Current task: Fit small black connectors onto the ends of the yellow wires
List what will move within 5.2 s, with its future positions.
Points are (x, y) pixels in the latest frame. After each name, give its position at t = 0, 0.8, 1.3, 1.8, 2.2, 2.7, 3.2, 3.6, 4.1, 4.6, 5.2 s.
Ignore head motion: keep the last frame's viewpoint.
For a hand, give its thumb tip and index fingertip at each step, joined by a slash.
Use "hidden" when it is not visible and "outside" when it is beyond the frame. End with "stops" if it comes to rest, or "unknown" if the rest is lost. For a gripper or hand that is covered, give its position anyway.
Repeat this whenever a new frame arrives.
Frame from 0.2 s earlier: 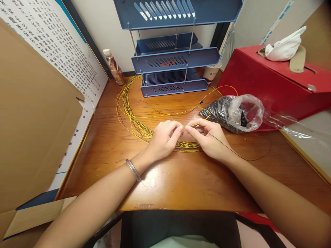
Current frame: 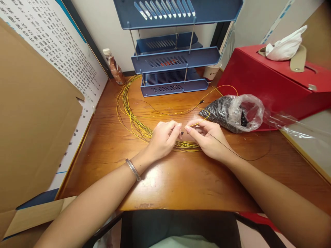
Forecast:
left hand: (181, 125)/(180, 138) (183, 129)/(185, 130) (184, 128)/(183, 136) (183, 127)/(176, 148) (180, 130)/(181, 127) (183, 129)/(183, 132) (183, 129)/(183, 134) (181, 126)/(180, 136) (180, 124)/(179, 139) (182, 129)/(184, 123) (181, 128)/(184, 127)

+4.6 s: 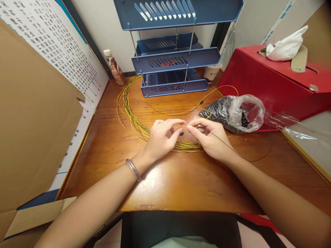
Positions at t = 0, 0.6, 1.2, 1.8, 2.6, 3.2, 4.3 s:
left hand: (182, 130)/(185, 124) (181, 129)/(184, 128) (181, 129)/(183, 131) (183, 131)/(181, 135) (183, 131)/(183, 137) (180, 124)/(179, 134) (180, 131)/(183, 132)

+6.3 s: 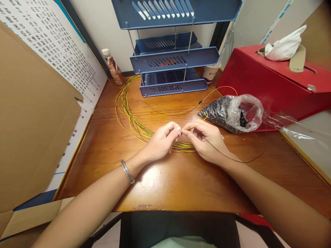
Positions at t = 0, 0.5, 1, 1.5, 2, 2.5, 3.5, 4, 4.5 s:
yellow and black wire: (192, 129) (192, 128) (193, 128) (194, 127) (197, 128) (202, 143) (204, 136) stops
left hand: (183, 127)/(178, 136) (182, 126)/(179, 138) (178, 128)/(180, 128) (181, 131)/(183, 131) (180, 129)/(180, 132) (185, 135)/(183, 139) (181, 129)/(178, 135) (181, 127)/(178, 137) (183, 125)/(179, 136)
right hand: (183, 131)/(182, 132) (184, 132)/(182, 132) (184, 130)/(183, 131) (185, 129)/(183, 131) (185, 132)/(190, 131) (199, 124)/(196, 143) (184, 133)/(183, 135) stops

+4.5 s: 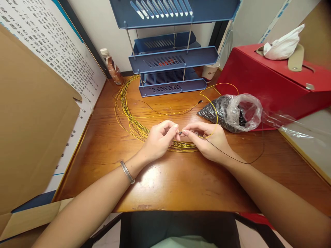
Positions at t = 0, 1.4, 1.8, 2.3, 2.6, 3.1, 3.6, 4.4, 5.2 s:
yellow and black wire: (202, 136) (201, 136) (202, 135) (201, 135) (201, 135) (207, 130) (203, 129) (200, 130) (199, 131)
left hand: (181, 125)/(178, 136) (172, 117)/(169, 139) (182, 133)/(184, 126) (179, 130)/(182, 133) (179, 128)/(181, 135) (180, 132)/(178, 128) (179, 130)/(179, 129) (179, 131)/(181, 129) (180, 132)/(183, 130)
right hand: (183, 133)/(181, 135) (182, 132)/(181, 135) (183, 131)/(182, 132) (182, 132)/(182, 134) (182, 132)/(181, 133) (191, 126)/(191, 129) (190, 127)/(191, 131) (188, 131)/(189, 135) (188, 132)/(187, 135)

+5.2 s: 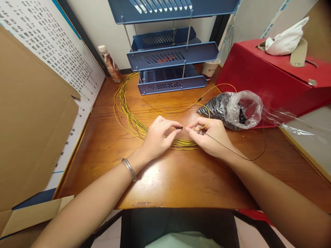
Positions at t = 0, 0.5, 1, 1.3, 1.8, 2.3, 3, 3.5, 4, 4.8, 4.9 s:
yellow and black wire: (199, 129) (197, 129) (196, 125) (196, 124) (195, 126) (194, 123) (194, 124) (195, 124) (194, 124) stops
right hand: (187, 130)/(187, 133) (186, 130)/(185, 133) (184, 129)/(186, 129) (185, 127)/(185, 129) (185, 130)/(185, 133) (185, 128)/(185, 126) (185, 126)/(186, 130) (185, 126)/(187, 131) (184, 127)/(186, 131) (184, 124)/(185, 125) (185, 125)/(186, 126)

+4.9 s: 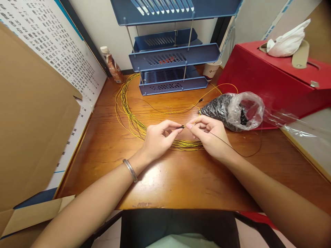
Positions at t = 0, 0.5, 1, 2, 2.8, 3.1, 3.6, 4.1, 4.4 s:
small black connector: (182, 127) (180, 126) (181, 128) (181, 126) (183, 127) (183, 126) (185, 126) (186, 128) (185, 134)
left hand: (181, 130)/(181, 128) (180, 129)/(180, 127) (182, 130)/(182, 129) (182, 130)/(181, 127) (183, 128)/(183, 128) (180, 125)/(182, 127) (178, 123)/(179, 126) (176, 121)/(178, 124) (181, 128)/(185, 127)
right hand: (186, 125)/(187, 127) (181, 128)/(187, 131) (183, 128)/(187, 130) (181, 129)/(183, 126) (183, 128)/(185, 128) (184, 125)/(187, 129) (186, 123)/(188, 128) (186, 125)/(189, 128) (182, 130)/(183, 133)

